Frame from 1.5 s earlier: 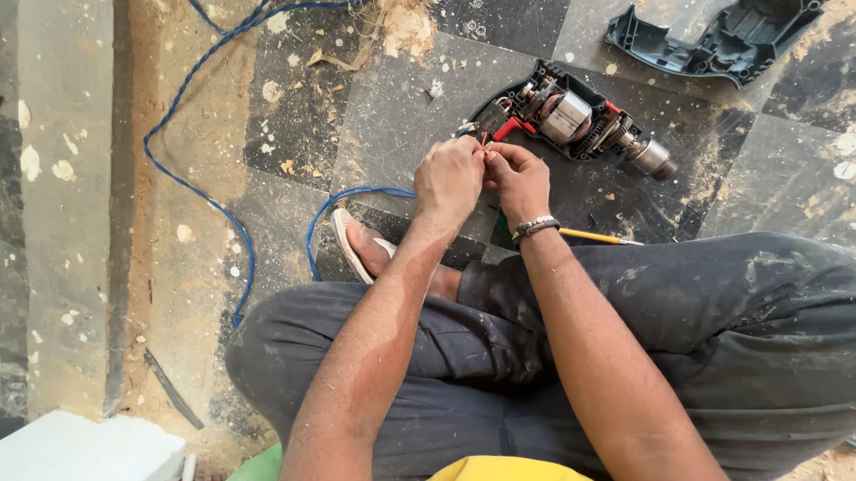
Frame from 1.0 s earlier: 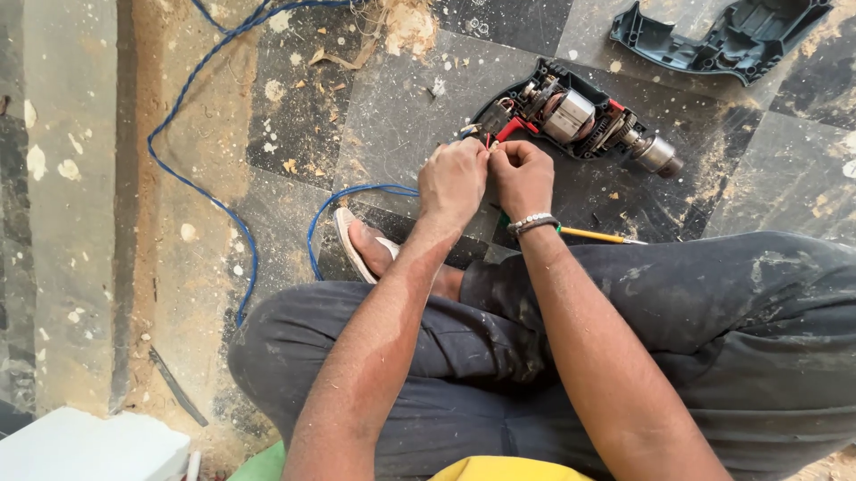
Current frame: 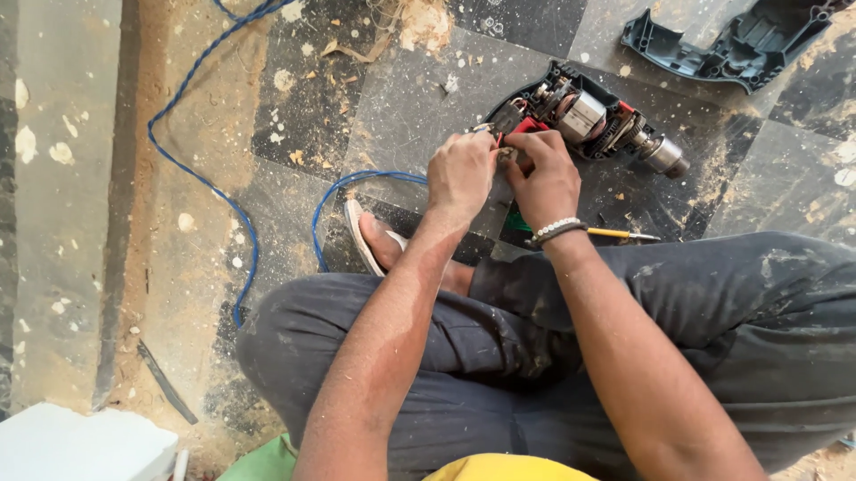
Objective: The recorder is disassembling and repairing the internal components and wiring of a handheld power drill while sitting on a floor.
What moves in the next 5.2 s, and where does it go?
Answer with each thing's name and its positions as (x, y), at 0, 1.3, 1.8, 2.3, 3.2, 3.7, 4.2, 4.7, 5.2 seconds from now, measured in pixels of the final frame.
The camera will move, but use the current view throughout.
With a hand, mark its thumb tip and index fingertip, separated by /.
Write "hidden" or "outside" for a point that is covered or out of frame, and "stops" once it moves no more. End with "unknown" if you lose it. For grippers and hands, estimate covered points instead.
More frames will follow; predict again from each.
left hand: (498, 149)/(491, 147) (497, 148)/(491, 148) (498, 151)/(497, 153) (503, 147)/(502, 148) (498, 138)/(494, 144) (499, 137)/(496, 141) (500, 138)/(501, 139) stops
right hand: (508, 164)/(510, 139) (519, 154)/(512, 154) (507, 150)/(510, 149) (516, 149)/(508, 155) (515, 160)/(519, 134) (507, 137)/(515, 121) (518, 141)/(519, 133) (515, 138)/(516, 136) (521, 140)/(521, 151)

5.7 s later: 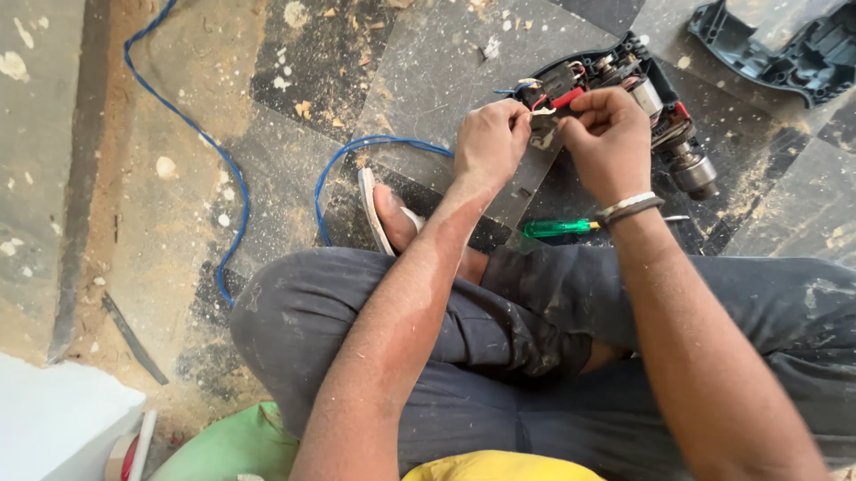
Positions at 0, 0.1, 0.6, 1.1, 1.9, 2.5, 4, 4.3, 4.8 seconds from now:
right hand: (565, 119)/(576, 108) (553, 135)/(562, 105) (546, 111)/(544, 104) (551, 116)/(543, 119) (540, 129)/(539, 126) (553, 131)/(536, 154) (538, 122)/(542, 130) (542, 120)/(540, 126) (534, 124)/(532, 133)

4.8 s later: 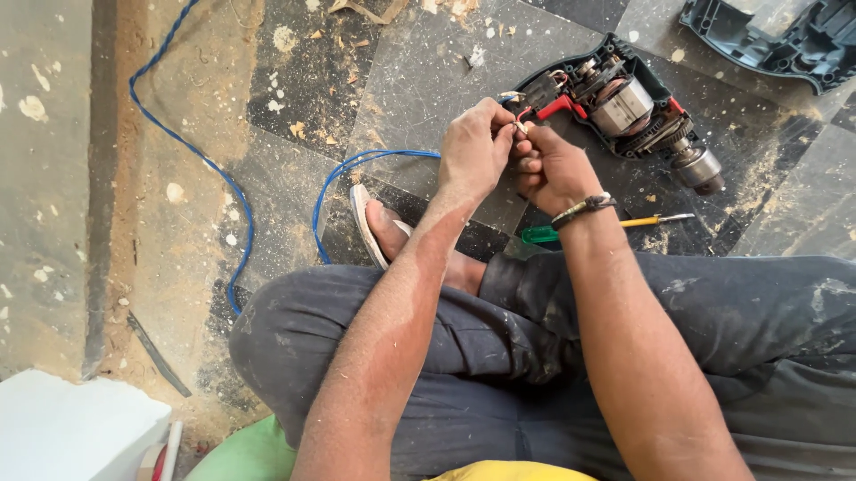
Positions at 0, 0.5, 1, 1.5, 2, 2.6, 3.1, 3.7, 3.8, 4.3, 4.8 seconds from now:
left hand: (512, 125)/(506, 120) (508, 125)/(504, 121) (516, 123)/(510, 117) (515, 119)/(510, 115) (514, 116)/(509, 118) (516, 119)/(513, 116) (523, 109)/(517, 118) (515, 102)/(513, 108) (514, 107)/(512, 111) (517, 119)/(514, 110) (520, 125)/(514, 130)
right hand: (528, 125)/(526, 135) (531, 133)/(524, 140) (531, 130)/(531, 139) (531, 125)/(533, 116) (528, 129)/(528, 123) (548, 110)/(534, 130) (527, 124)/(524, 126) (505, 150)/(501, 152) (521, 140)/(519, 131) (528, 128)/(524, 128) (526, 127)/(524, 127)

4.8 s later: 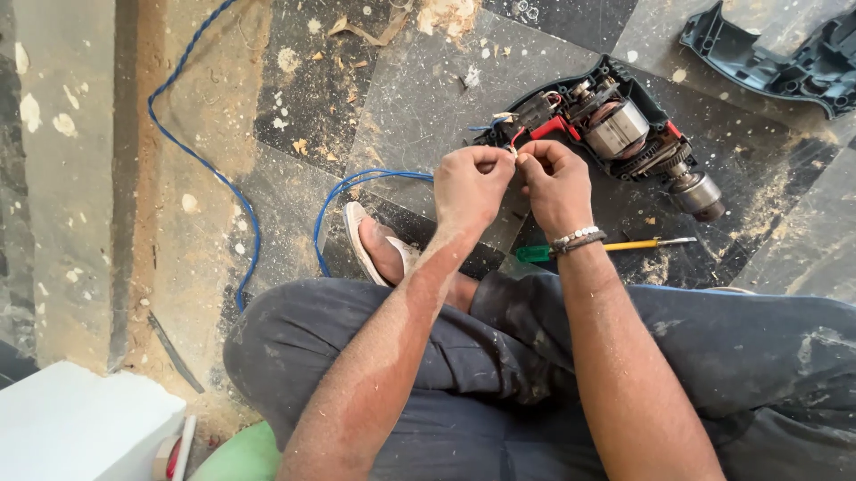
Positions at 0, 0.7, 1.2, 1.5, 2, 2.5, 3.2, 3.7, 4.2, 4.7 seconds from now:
thin red drill wire with white taped end: (514, 147) (508, 153) (511, 154) (508, 155) (508, 144) (515, 157) (507, 180) (512, 160) (519, 154) (531, 147)
left hand: (511, 155)/(507, 159) (500, 157)/(500, 160) (514, 162)/(506, 164) (506, 157)/(500, 161) (511, 153)/(501, 159) (515, 161)/(506, 164) (514, 201)/(484, 190) (507, 175)/(503, 177) (511, 162)/(509, 150) (524, 157)/(520, 151)
right hand: (520, 155)/(519, 155) (512, 151)/(505, 164) (515, 155)/(512, 157) (512, 162)/(511, 157) (515, 159)/(508, 157) (521, 164)/(516, 166) (511, 194)/(507, 190) (524, 158)/(516, 162) (532, 160)/(521, 153) (535, 154)/(531, 148)

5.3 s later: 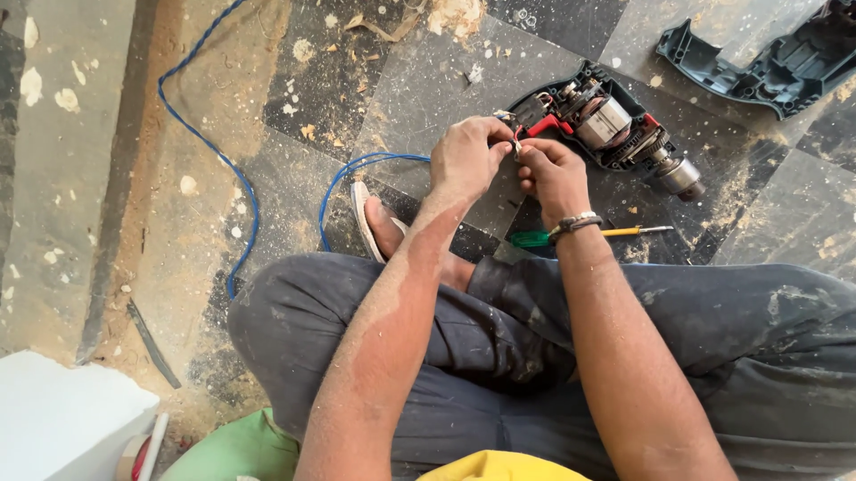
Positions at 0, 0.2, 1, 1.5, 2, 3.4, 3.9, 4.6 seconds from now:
thin red drill wire with white taped end: (516, 143) (517, 143) (516, 148) (518, 145) (518, 146) (509, 126) (502, 122) (511, 123)
left hand: (511, 145)/(508, 136) (515, 151)/(504, 155) (513, 154)/(507, 152) (513, 152)/(507, 151) (511, 150)/(505, 147) (507, 140)/(499, 131) stops
right hand: (524, 148)/(520, 145) (522, 148)/(520, 147) (526, 150)/(528, 151) (525, 146)/(529, 146) (528, 147)/(530, 152) (514, 125)/(516, 138) (505, 120)/(500, 142) (510, 130)/(509, 147)

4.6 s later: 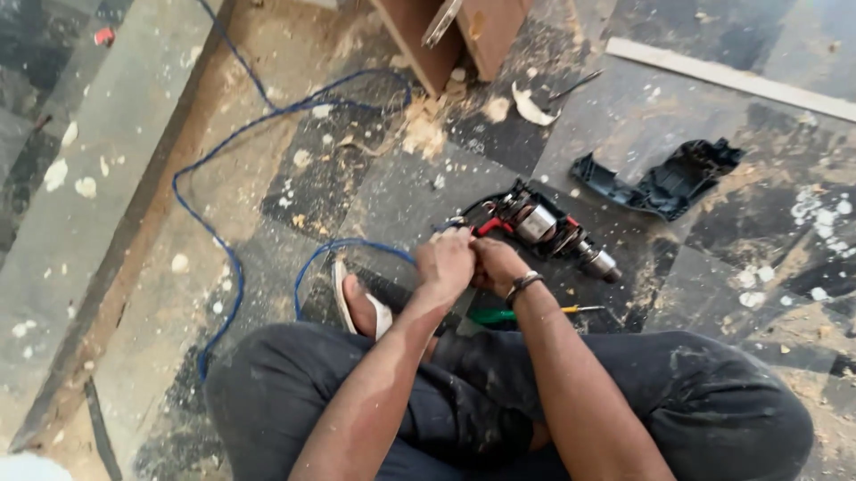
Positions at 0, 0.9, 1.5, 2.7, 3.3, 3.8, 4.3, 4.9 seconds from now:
left hand: (467, 240)/(465, 242) (473, 241)/(469, 242) (479, 243)/(477, 240) (478, 233)/(473, 226) stops
right hand: (472, 238)/(471, 251) (479, 238)/(475, 249) (480, 240)/(482, 250) (484, 237)/(480, 238) (481, 235)/(483, 239) (481, 237)/(487, 237) (492, 242)/(486, 244) (495, 235)/(489, 246)

